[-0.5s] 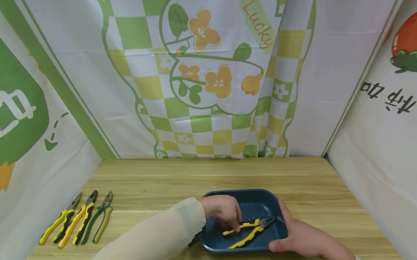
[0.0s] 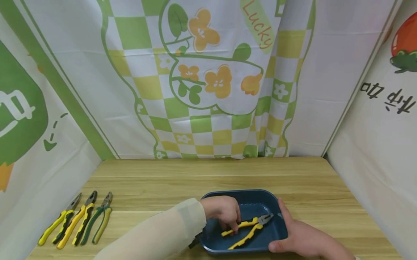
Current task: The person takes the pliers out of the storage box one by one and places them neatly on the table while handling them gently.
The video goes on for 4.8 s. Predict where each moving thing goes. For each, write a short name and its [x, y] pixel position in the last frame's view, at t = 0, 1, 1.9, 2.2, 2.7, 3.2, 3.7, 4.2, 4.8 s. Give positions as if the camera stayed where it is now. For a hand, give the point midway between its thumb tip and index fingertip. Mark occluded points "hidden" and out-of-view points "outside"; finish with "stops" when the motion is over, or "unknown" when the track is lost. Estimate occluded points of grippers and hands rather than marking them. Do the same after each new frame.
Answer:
yellow and black pliers: [253, 225] [245, 212] [222, 194] [209, 190] [186, 196] [170, 202] [170, 208] stops
left hand: [233, 225] [226, 218] [207, 202] [196, 200] [174, 208] [158, 214] [157, 217] [157, 218] [172, 222]

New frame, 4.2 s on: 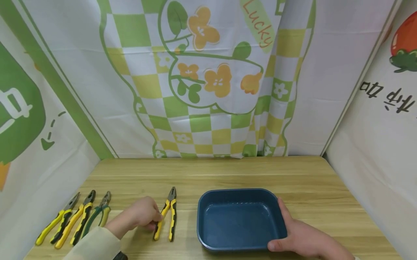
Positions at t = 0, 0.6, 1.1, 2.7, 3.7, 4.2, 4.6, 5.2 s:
yellow and black pliers: [169, 207] [171, 205] [163, 206] [124, 206] [120, 207] stops
left hand: [156, 217] [171, 221] [160, 222] [125, 216] [120, 216] stops

